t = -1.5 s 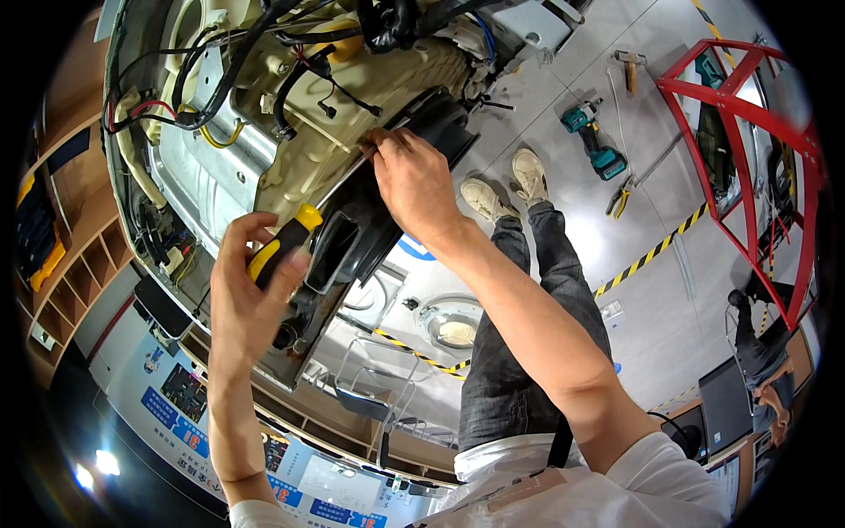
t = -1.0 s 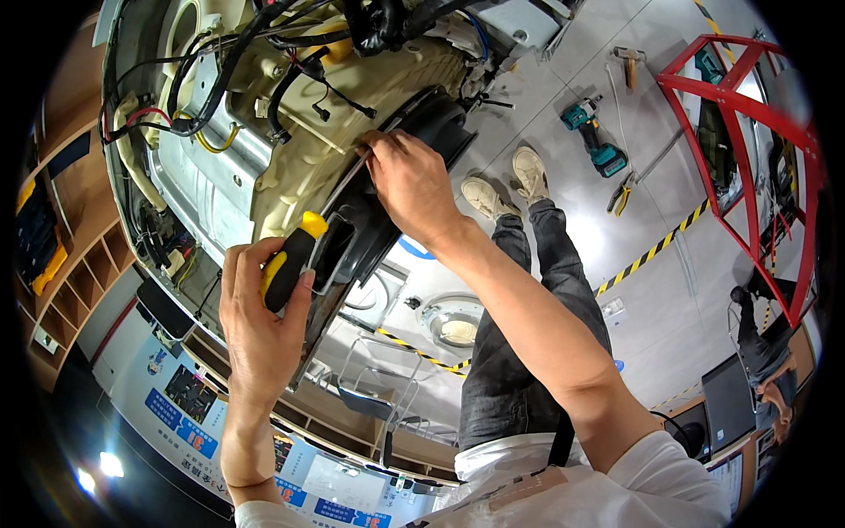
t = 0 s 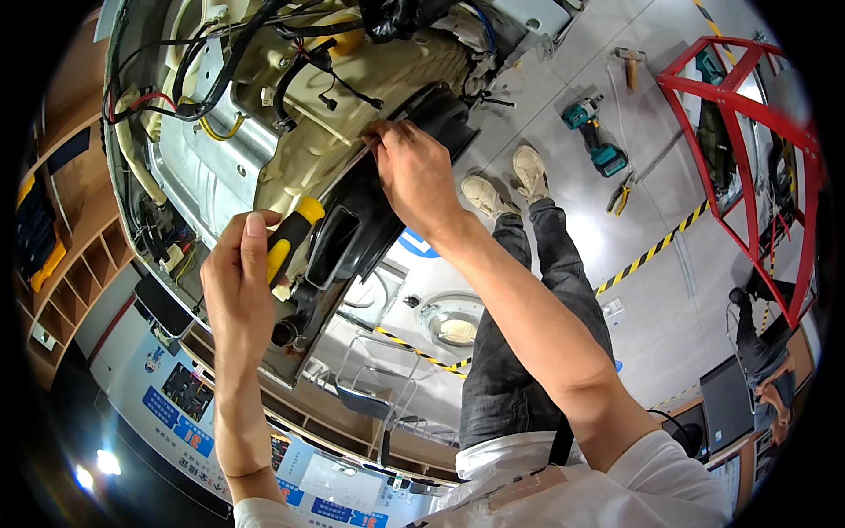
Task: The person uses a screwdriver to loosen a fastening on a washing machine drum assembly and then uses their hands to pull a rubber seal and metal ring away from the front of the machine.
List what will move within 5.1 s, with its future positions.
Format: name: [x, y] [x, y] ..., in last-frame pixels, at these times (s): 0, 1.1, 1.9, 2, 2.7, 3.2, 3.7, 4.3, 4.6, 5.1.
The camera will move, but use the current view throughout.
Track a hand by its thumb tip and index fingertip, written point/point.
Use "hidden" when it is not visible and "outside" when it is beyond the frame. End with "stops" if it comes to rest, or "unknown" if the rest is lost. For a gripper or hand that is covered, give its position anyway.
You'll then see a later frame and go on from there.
left hand: [272, 231]/[274, 227] [296, 255]/[281, 226] [301, 234]/[278, 226] [306, 237]/[279, 225] [285, 243]/[270, 221] [287, 236]/[270, 226] [298, 246]/[274, 225] [291, 231]/[277, 226] [299, 230]/[282, 217] [290, 235]/[281, 227]
right hand: [381, 146]/[376, 137] [377, 148]/[375, 139] [445, 72]/[444, 80] [440, 71]/[440, 79] [439, 80]/[441, 86] [436, 86]/[439, 88] [434, 81]/[438, 84] [449, 92]/[447, 85] stops

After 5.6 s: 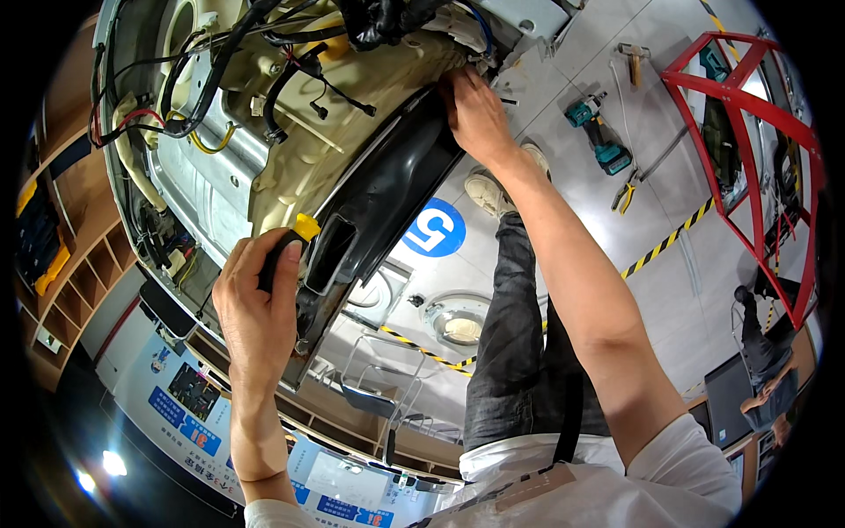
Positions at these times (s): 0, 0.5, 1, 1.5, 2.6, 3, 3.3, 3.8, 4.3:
yellow and black screwdriver: [304, 228] [302, 225] [301, 224] [301, 229] [303, 220] [299, 209] [298, 203] [303, 210] [323, 220]
left hand: [292, 245]/[282, 237] [286, 241]/[278, 232] [288, 242]/[276, 231] [287, 245]/[277, 234] [296, 241]/[279, 224] [290, 231]/[272, 211] [289, 227]/[272, 205] [298, 239]/[280, 214] [318, 253]/[304, 223]

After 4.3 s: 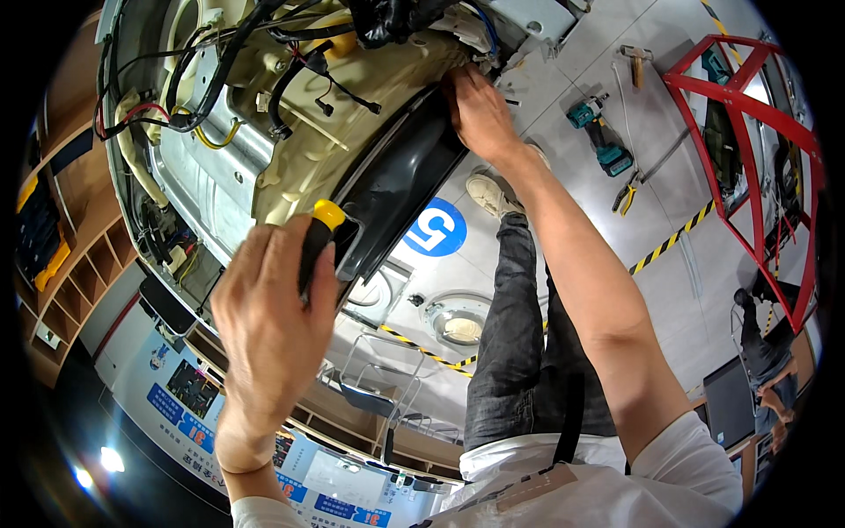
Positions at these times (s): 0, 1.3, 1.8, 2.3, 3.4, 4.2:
yellow and black screwdriver: [326, 216] [303, 211] [305, 212] [303, 208] [306, 210] [316, 216]
left hand: [321, 250]/[307, 219] [300, 233]/[277, 224] [298, 221]/[274, 215] [303, 222]/[276, 212] [302, 222]/[278, 221] [313, 223]/[293, 219]

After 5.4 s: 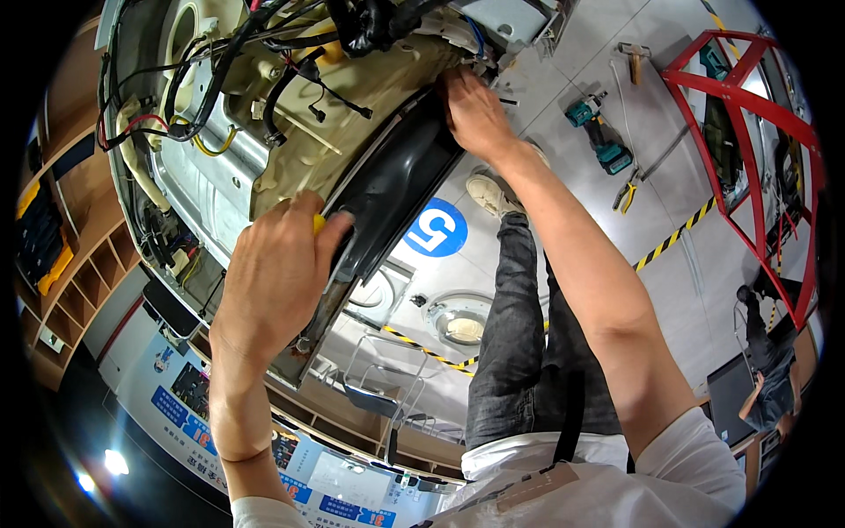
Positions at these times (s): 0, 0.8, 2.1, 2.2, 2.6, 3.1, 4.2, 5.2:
yellow and black screwdriver: [318, 222] [228, 272] [244, 275] [242, 272] [243, 271] [246, 273] [244, 275] [247, 290]
left hand: [339, 227]/[313, 209] [296, 201]/[298, 181] [332, 178]/[321, 184] [330, 174]/[319, 180] [336, 172]/[323, 180] [339, 172]/[323, 184] [338, 172]/[324, 172] [333, 177]/[317, 179]

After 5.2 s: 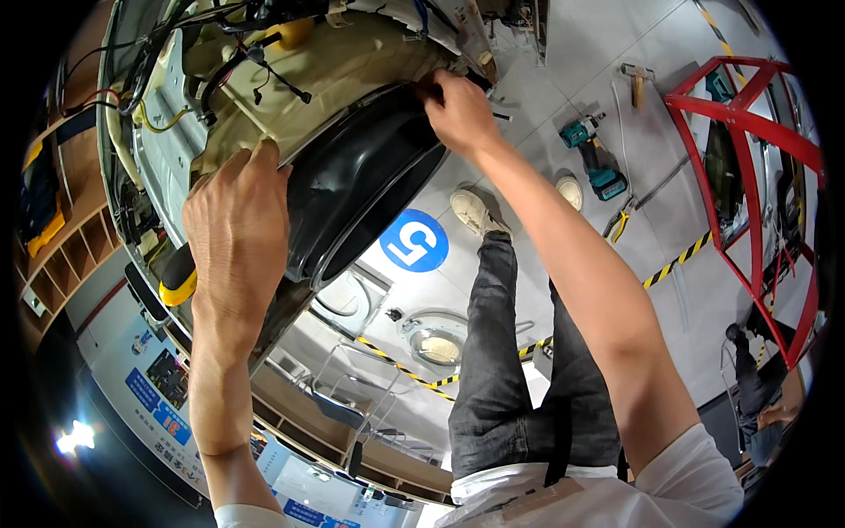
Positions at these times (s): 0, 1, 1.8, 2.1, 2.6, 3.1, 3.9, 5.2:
yellow and black screwdriver: [182, 272] [316, 338] [323, 316] [311, 304] [271, 317] [278, 307] [336, 112] [293, 166]
left hand: [280, 167]/[265, 166] [264, 286]/[284, 280] [254, 281]/[282, 282] [252, 293]/[258, 273] [260, 290]/[250, 284] [269, 262]/[252, 261] [335, 124]/[327, 107] [286, 186]/[274, 160]
right hand: [424, 96]/[430, 88] [421, 85]/[421, 58] [428, 80]/[432, 66] [414, 82]/[415, 70] [414, 78]/[415, 64] [405, 85]/[400, 71] [407, 81]/[404, 72] [407, 76]/[407, 69]

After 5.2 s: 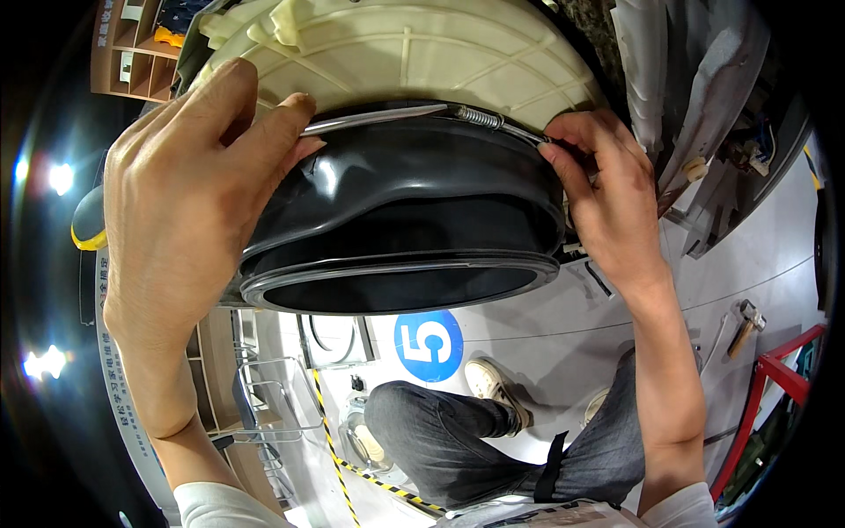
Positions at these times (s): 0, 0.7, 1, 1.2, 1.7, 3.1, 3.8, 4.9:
yellow and black screwdriver: [314, 129] [318, 127] [328, 114] [337, 101] [319, 96] [363, 92] [142, 114] [148, 108]
left hand: [286, 149]/[293, 98] [294, 153]/[298, 94] [279, 138]/[278, 107] [278, 123]/[298, 88] [279, 108]/[294, 65] [332, 96]/[342, 68] [351, 96]/[361, 71] [368, 110]/[375, 85]

